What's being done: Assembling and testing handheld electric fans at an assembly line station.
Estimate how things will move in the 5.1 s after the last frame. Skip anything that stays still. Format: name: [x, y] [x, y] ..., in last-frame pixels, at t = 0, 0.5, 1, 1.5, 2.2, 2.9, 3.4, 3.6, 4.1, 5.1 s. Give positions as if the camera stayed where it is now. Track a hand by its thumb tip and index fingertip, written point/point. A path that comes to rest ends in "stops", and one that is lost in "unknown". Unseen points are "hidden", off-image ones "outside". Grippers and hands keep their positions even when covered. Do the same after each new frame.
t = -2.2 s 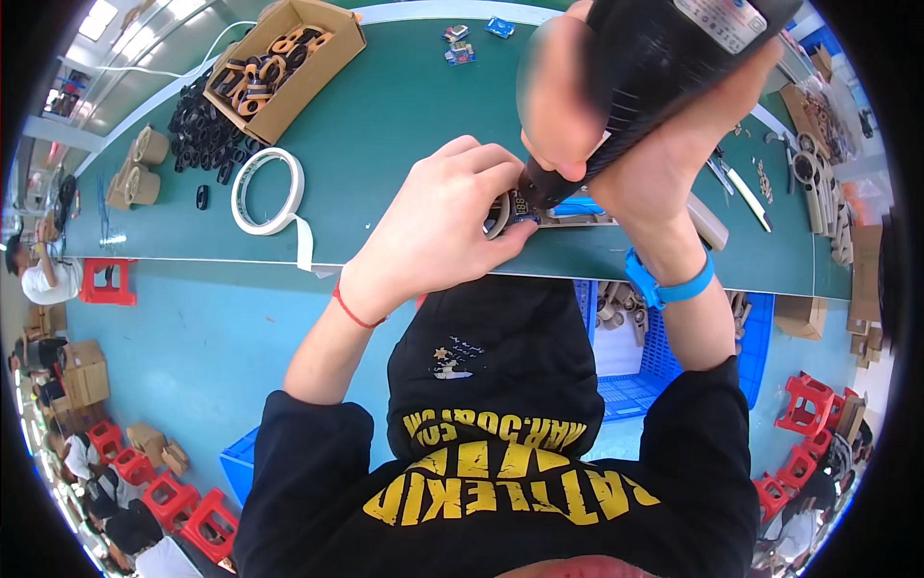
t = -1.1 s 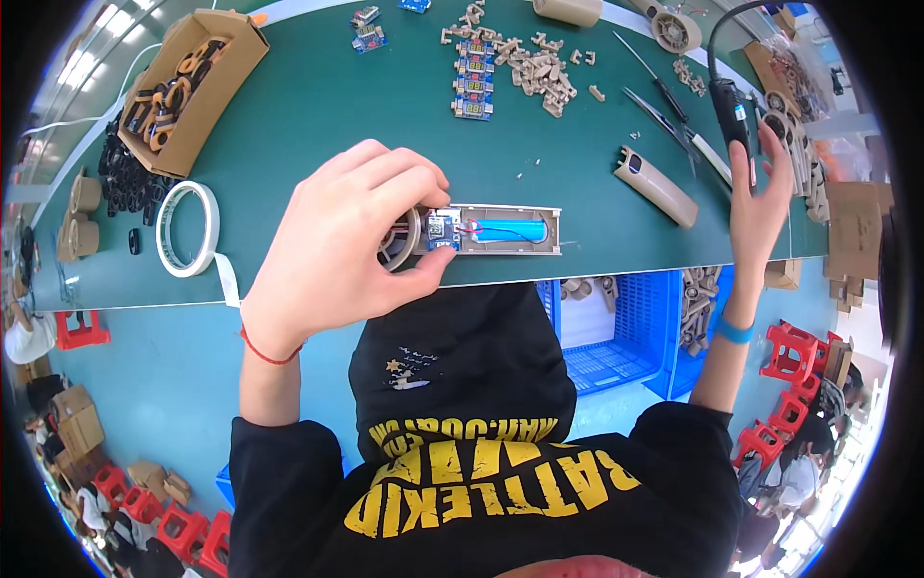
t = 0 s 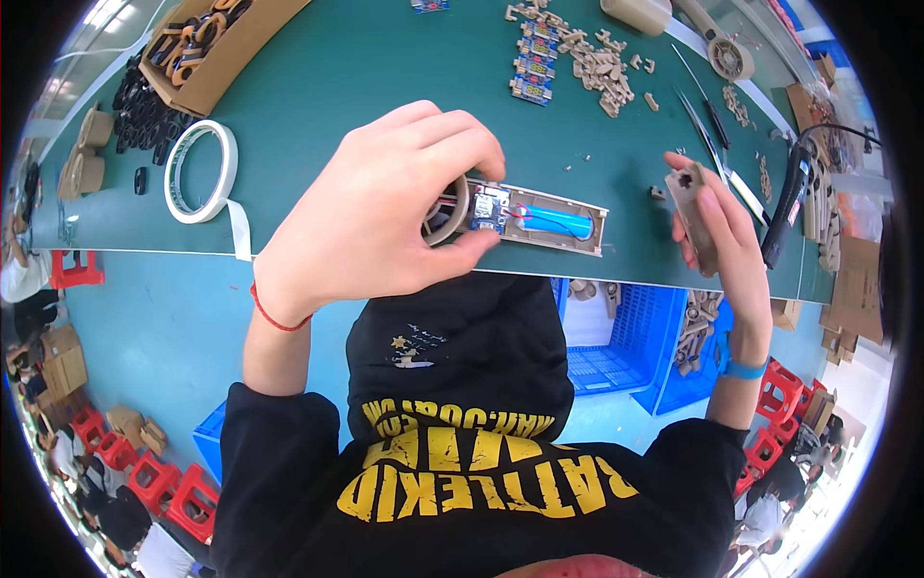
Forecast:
beige handheld fan body: [488, 210] [486, 213] [483, 215] [490, 181] [477, 184] [483, 234] [477, 245] [480, 246] [477, 247] [471, 230]
beige fan handle cover: [694, 217] [528, 227] [521, 215] [533, 202] [516, 211] [533, 245] [527, 257] stops
left hand: [460, 227]/[483, 181] [489, 254]/[507, 165] [464, 235]/[504, 171] [457, 220]/[488, 152] [456, 218]/[474, 150] [455, 264]/[474, 204] [460, 277]/[470, 211] [470, 287]/[475, 214] [470, 286]/[478, 216] [478, 268]/[424, 141]
right hand: [706, 184]/[669, 163] [536, 256]/[512, 189] [522, 250]/[506, 185] [544, 214]/[528, 157] [531, 231]/[502, 165] [528, 287]/[521, 210] [538, 261]/[512, 268] [538, 263]/[507, 262] [520, 270]/[527, 294] [525, 291]/[517, 228]

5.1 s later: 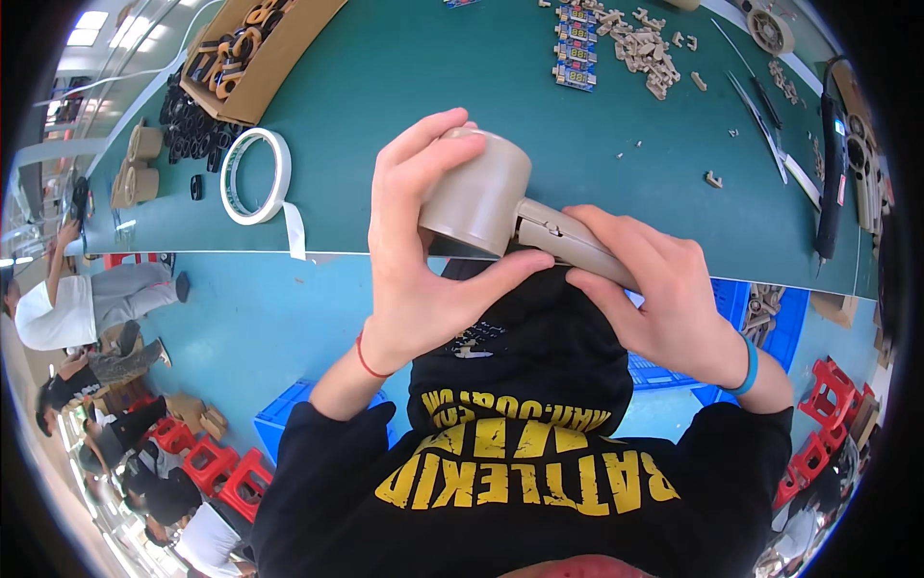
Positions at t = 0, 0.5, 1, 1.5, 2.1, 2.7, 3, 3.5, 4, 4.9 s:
beige handheld fan body: [527, 221] [540, 237] [552, 218] [562, 221] [559, 203] [489, 177] [511, 185] [534, 191] [543, 215] [543, 212]
beige fan handle cover: [575, 251] [583, 270] [598, 251] [599, 259] [586, 259] [500, 238] [518, 242] [536, 245] [539, 262] [536, 266]
small beige plastic button: [713, 179] [713, 179] [713, 179] [713, 179] [713, 179] [715, 178] [605, 215] [546, 223] hidden hidden
left hand: [535, 259]/[473, 136] [550, 272]/[485, 172] [573, 281]/[528, 131] [555, 264]/[525, 97] [554, 247]/[425, 76] [493, 225]/[526, 205] [533, 231]/[547, 206] [556, 251]/[557, 200] [542, 254]/[551, 220] [535, 231]/[561, 209]
right hand: [582, 282]/[572, 219] [586, 289]/[590, 223] [589, 274]/[596, 217] [586, 261]/[588, 256] [591, 241]/[558, 279] [720, 188]/[722, 174] [616, 216]/[592, 183] [570, 231]/[560, 206] [560, 250]/[570, 225] [571, 255]/[577, 219]

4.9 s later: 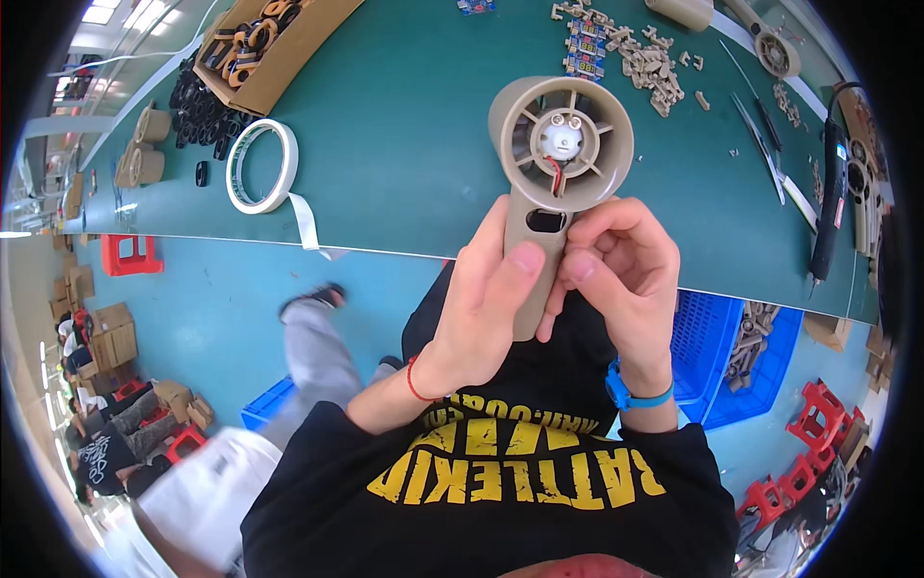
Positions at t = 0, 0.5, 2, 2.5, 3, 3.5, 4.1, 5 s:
left hand: [534, 235]/[561, 217] [551, 244]/[563, 216] [502, 236]/[569, 236] [526, 224]/[574, 220] [562, 240]/[577, 219] [526, 222]/[573, 225] [537, 228]/[573, 220] [559, 237]/[572, 217]
right hand: [568, 262]/[576, 226] [580, 267]/[579, 240] [577, 257]/[574, 224] [592, 253]/[590, 209] [590, 252]/[587, 213] unknown

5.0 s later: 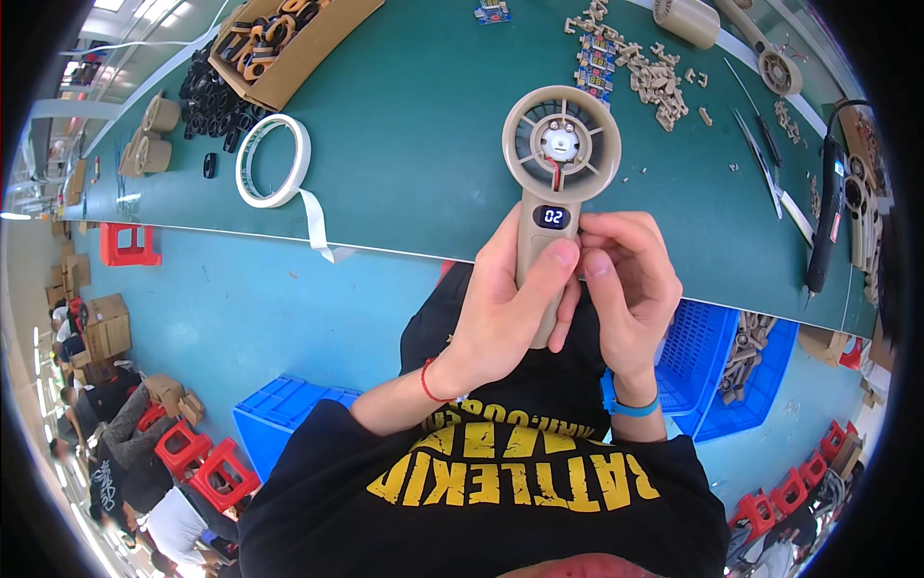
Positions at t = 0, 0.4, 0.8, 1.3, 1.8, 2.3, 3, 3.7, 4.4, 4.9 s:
black electric screwdriver: [829, 215] [829, 215] [829, 215] [829, 215] [845, 229] [789, 153] [808, 332] [845, 412] [802, 391] [769, 363]
beige handheld fan body: [550, 217] [556, 237] [523, 291] [434, 341] [520, 349] [521, 348] [573, 338] stops
beige fan handle cover: [543, 270] [536, 278] [454, 283] [364, 321] hidden hidden hidden hidden hidden hidden
left hand: [566, 243]/[578, 224] [561, 301]/[562, 246] [452, 298]/[425, 226] [221, 299]/[363, 316] [558, 366]/[549, 370] [565, 370]/[552, 373] [635, 332]/[654, 312] [620, 355]/[605, 352] [603, 376]/[613, 358] [615, 366]/[606, 350]
right hand: [589, 257]/[585, 218] [621, 256]/[629, 197] [574, 342]/[625, 240] [798, 228]/[815, 210] [871, 221]/[847, 182] [811, 132]/[789, 77] unknown

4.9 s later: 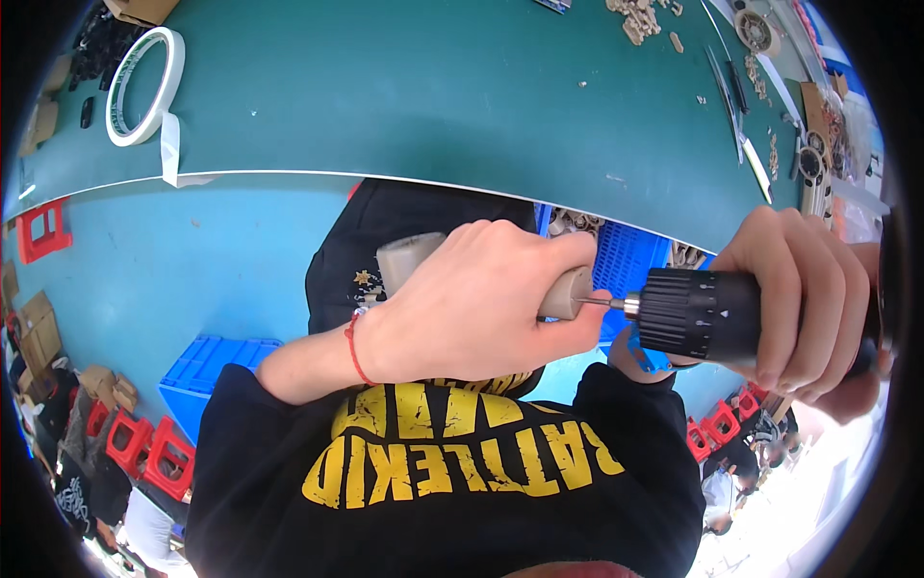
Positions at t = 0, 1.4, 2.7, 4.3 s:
black electric screwdriver: [758, 321] [767, 288] [742, 320] [803, 228]
beige handheld fan body: [513, 282] [517, 270] [512, 290] [854, 364]
left hand: [565, 308]/[554, 289] [584, 265]/[603, 240] [572, 306]/[565, 298] [636, 210]/[669, 193]
right hand: [845, 397]/[836, 355] [859, 387]/[872, 330] [844, 414]/[846, 349] [839, 380]/[840, 335]

